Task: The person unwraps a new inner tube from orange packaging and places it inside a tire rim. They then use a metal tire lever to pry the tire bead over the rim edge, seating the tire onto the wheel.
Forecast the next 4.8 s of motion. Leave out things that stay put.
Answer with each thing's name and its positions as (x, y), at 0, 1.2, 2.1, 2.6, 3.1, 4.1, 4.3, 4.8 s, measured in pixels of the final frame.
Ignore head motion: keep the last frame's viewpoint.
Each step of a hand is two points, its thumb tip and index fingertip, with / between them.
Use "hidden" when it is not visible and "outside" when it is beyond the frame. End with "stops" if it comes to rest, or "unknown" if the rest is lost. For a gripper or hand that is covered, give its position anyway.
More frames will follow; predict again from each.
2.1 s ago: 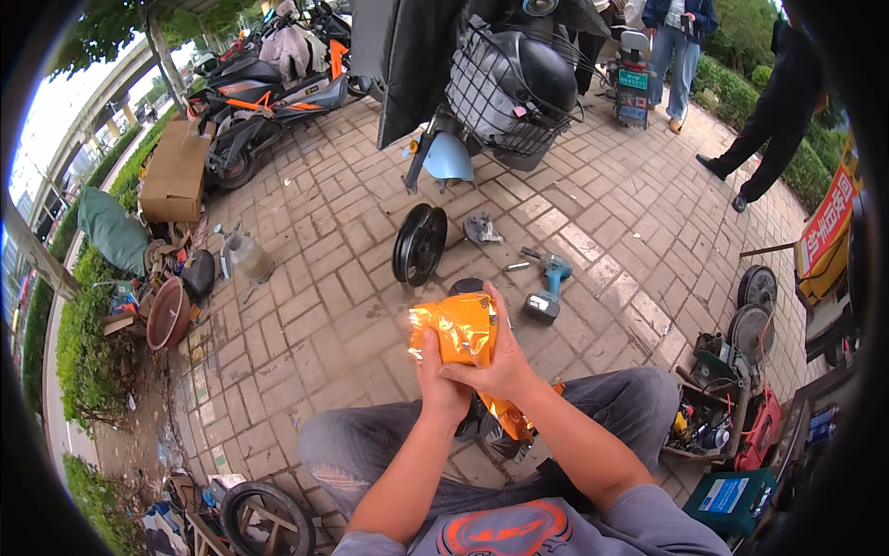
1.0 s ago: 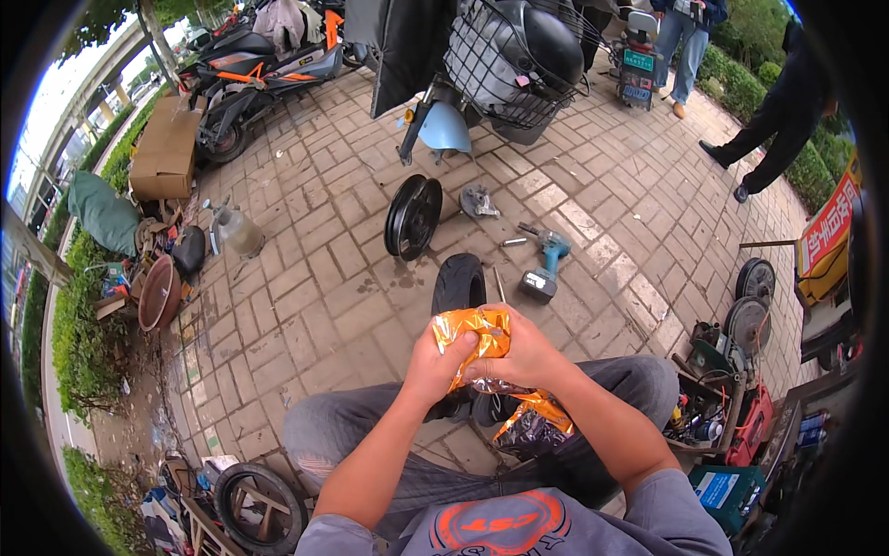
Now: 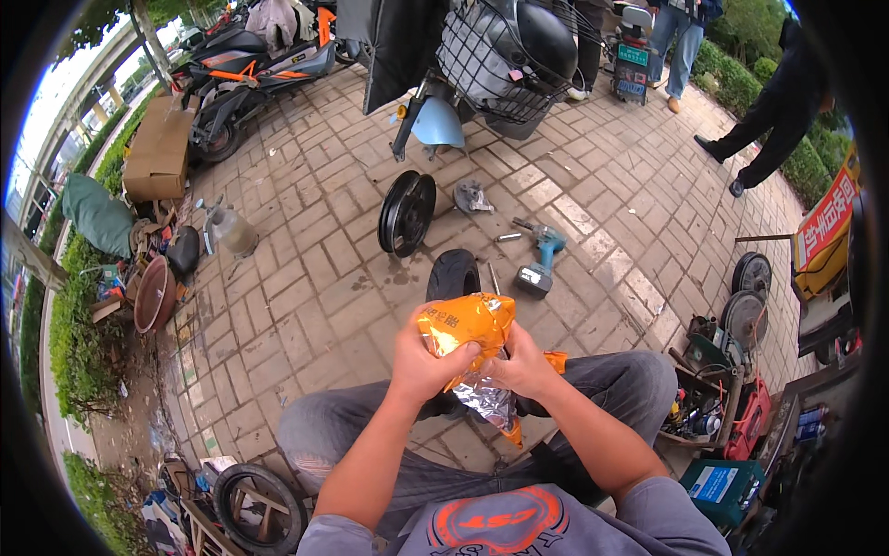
orange foil wrapper: (467, 328) (475, 359) (472, 341) (429, 308) (498, 380) (493, 386) (461, 322) (442, 305)
left hand: (474, 346)/(451, 307) (469, 369)/(466, 332) (458, 340)/(461, 297) (426, 320)/(403, 300) (490, 378)/(500, 339) (476, 367)/(473, 334) (438, 319)/(445, 289) (431, 321)/(416, 295)
right hand: (476, 366)/(473, 310) (480, 367)/(478, 338) (487, 308)/(483, 297) (442, 311)/(439, 348) (494, 306)/(491, 297) (496, 355)/(497, 343) (471, 337)/(462, 304) (453, 348)/(452, 352)

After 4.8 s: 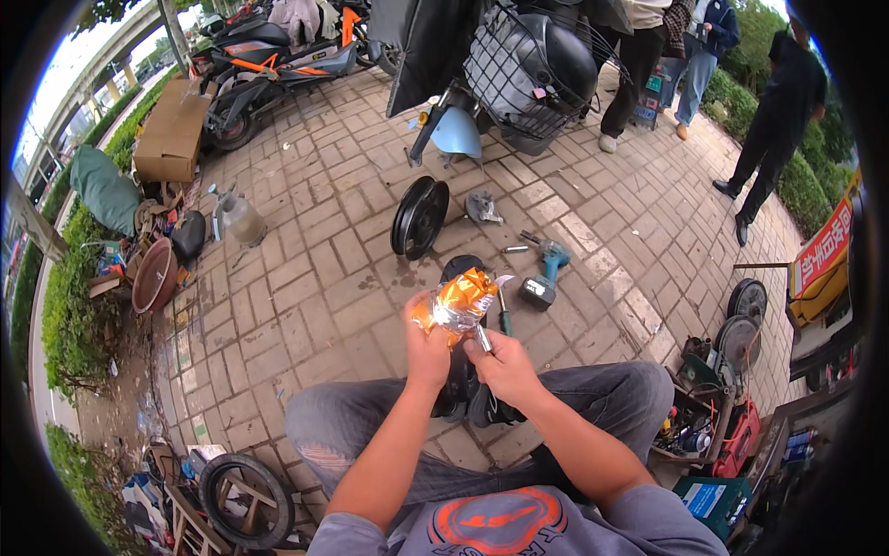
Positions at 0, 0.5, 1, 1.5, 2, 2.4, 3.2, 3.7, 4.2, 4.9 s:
orange foil wrapper: (458, 304) (491, 349) (442, 293) (458, 315) (432, 303) (438, 306) (443, 304) (447, 321) (451, 310) (466, 315)
left hand: (446, 320)/(433, 293) (479, 358)/(476, 312) (441, 314)/(421, 280) (450, 332)/(433, 299) (432, 318)/(405, 291) (438, 323)/(418, 296) (443, 329)/(420, 302) (437, 337)/(427, 307) (443, 336)/(430, 303) (473, 320)/(454, 306)
right hand: (466, 347)/(464, 351) (542, 299)/(533, 282) (452, 371)/(468, 343) (508, 299)/(511, 298) (465, 331)/(477, 303) (468, 359)/(449, 349) (473, 338)/(463, 313) (468, 343)/(464, 325) (476, 314)/(469, 291) (500, 317)/(506, 295)

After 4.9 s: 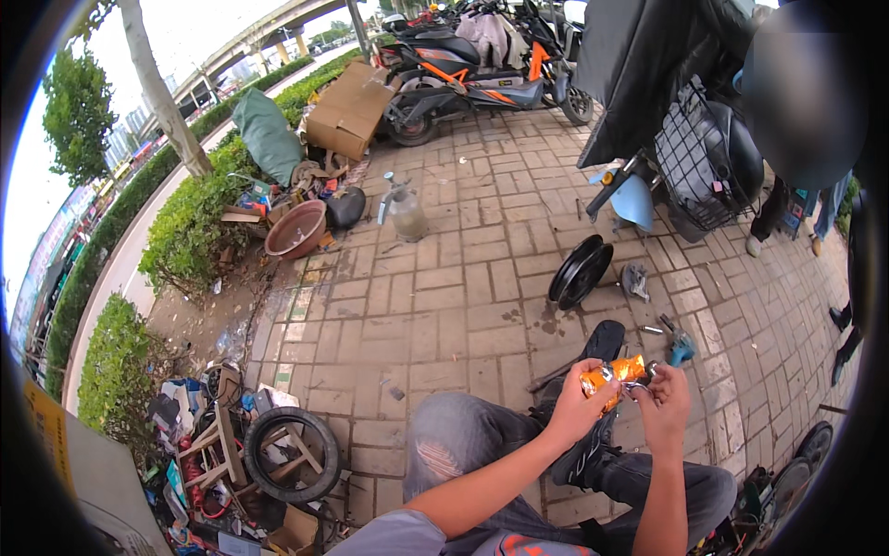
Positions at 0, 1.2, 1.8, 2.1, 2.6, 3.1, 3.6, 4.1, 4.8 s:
orange foil wrapper: (613, 377) (607, 387) (752, 318) (326, 126) hidden hidden hidden hidden hidden
new black treaded tire: (600, 350) (600, 350) (580, 385) (562, 426) (576, 389) (600, 367) (622, 422) (576, 395) (579, 394)
left hand: (612, 383)/(599, 365) (602, 385)/(589, 372) (558, 347)/(563, 335) (579, 396)/(549, 392) (571, 353)/(567, 366) (560, 359)/(570, 370) (638, 426)/(633, 407) (597, 380)/(566, 382) (593, 368)/(571, 375)
right hand: (635, 388)/(647, 370) (614, 401)/(620, 385) (759, 318)/(762, 317) (564, 263)/(601, 232) (574, 409)/(552, 418) (582, 416)/(571, 407) (560, 437)/(554, 422) (544, 450)/(538, 439) (734, 231)/(751, 203)

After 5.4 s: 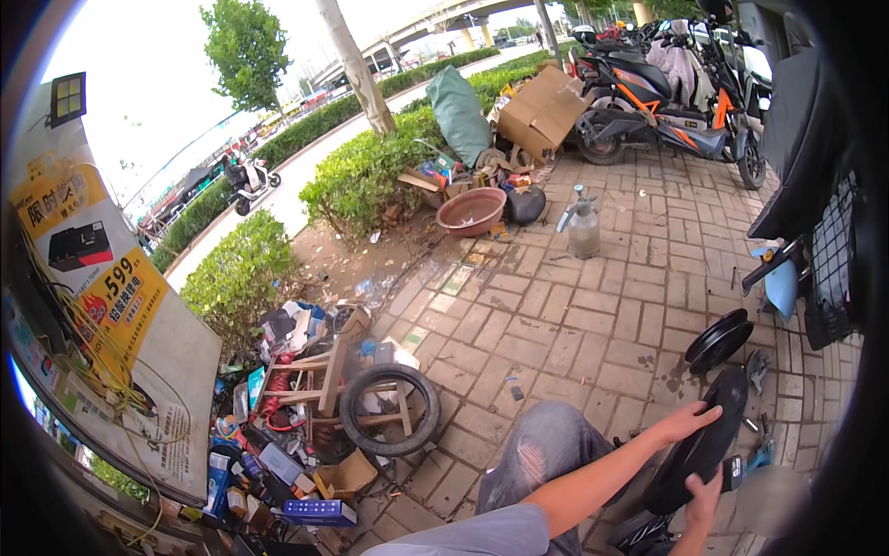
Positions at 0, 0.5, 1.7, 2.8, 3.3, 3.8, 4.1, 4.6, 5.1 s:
new black treaded tire: (699, 438) (676, 447) (665, 453) (690, 458) (687, 454) (689, 474) (682, 480) (695, 479) (680, 458)
left hand: (720, 407)/(714, 416) (691, 451)/(673, 451) (682, 457)/(667, 452) (693, 472)/(689, 452) (704, 457)/(694, 443) (711, 473)/(698, 457) (703, 481)/(691, 462) (712, 486)/(699, 466) (694, 447)/(684, 439)
right hand: (690, 481)/(710, 450) (647, 481)/(660, 464) (625, 491)/(641, 471) (725, 423)/(717, 428) (638, 504)/(634, 493) (631, 504)/(640, 496) (628, 506)/(639, 498) (788, 479)/(785, 489) (715, 428)/(732, 432)

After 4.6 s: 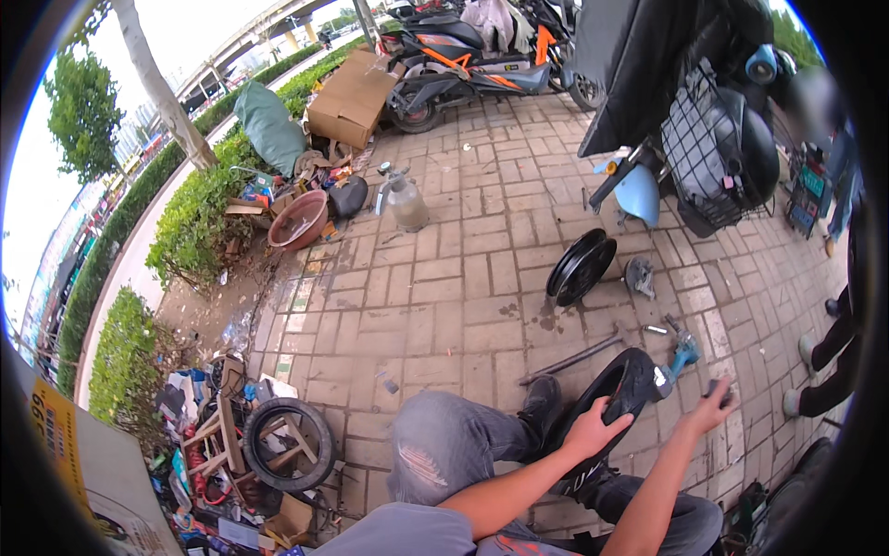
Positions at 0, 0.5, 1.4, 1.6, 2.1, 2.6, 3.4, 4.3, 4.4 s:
new black treaded tire: (607, 414) (576, 403) (711, 361) (713, 356) (716, 346) (713, 358) (584, 427) stops
black wheel rim: (581, 267) (581, 267) (581, 267) (581, 267) (582, 268) (588, 237) (546, 405) (556, 426) (556, 426)
left hand: (629, 417)/(606, 399) (587, 387)/(577, 379) (532, 279)/(521, 271) (560, 280)/(540, 259) (577, 277)/(566, 261) (582, 254)/(560, 233) (550, 415)/(528, 404) (551, 424)/(542, 436) (552, 427)/(544, 435)
right hand: (726, 379)/(729, 385) (598, 367)/(627, 358) (733, 349)/(740, 352) (736, 349)/(742, 352) (724, 345)/(736, 351) (716, 348)/(729, 344) (591, 416)/(609, 414) (584, 444)/(603, 444) (583, 444)/(603, 445)

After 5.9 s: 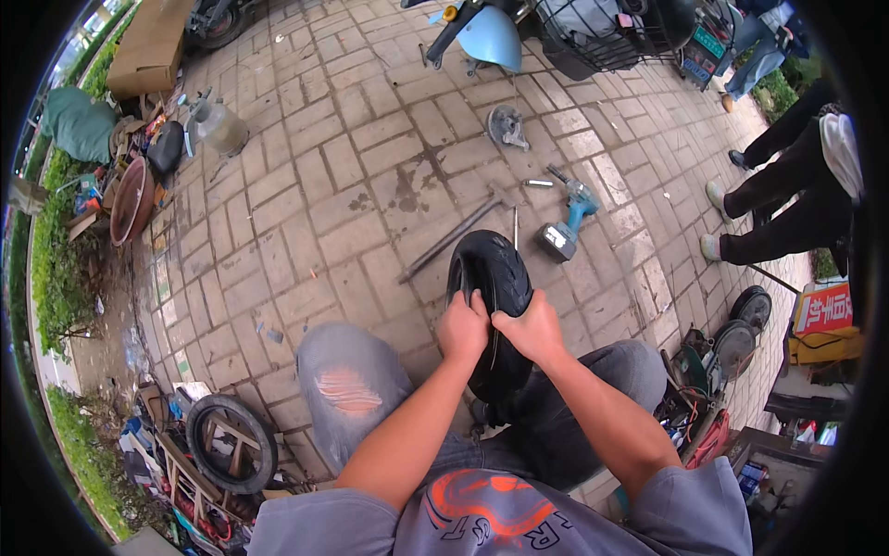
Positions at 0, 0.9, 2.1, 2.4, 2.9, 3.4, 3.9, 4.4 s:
new black treaded tire: (495, 309) (517, 308) (511, 281) (510, 281) (505, 279) (513, 286) (501, 272) (505, 271)
black wheel rim: (472, 299) (504, 278) (487, 257) (487, 257) (477, 255) (469, 272) (444, 271) (445, 265)
metal tire lever: hidden hidden (567, 383) (561, 409) (566, 404) (580, 409) (761, 335) (475, 380)
left hand: (475, 293)/(465, 299) (509, 321)/(489, 275) (485, 314)/(473, 274) (484, 317)/(468, 275) (479, 311)/(463, 270) (499, 325)/(476, 282) (491, 314)/(465, 263) (505, 312)/(480, 261)
right hand: (497, 317)/(529, 304) (534, 281)/(527, 297) (570, 386)/(568, 388) (561, 410)/(558, 414) (567, 407)/(566, 411) (573, 401)/(577, 404) (756, 347)/(740, 345) (483, 346)/(468, 360)

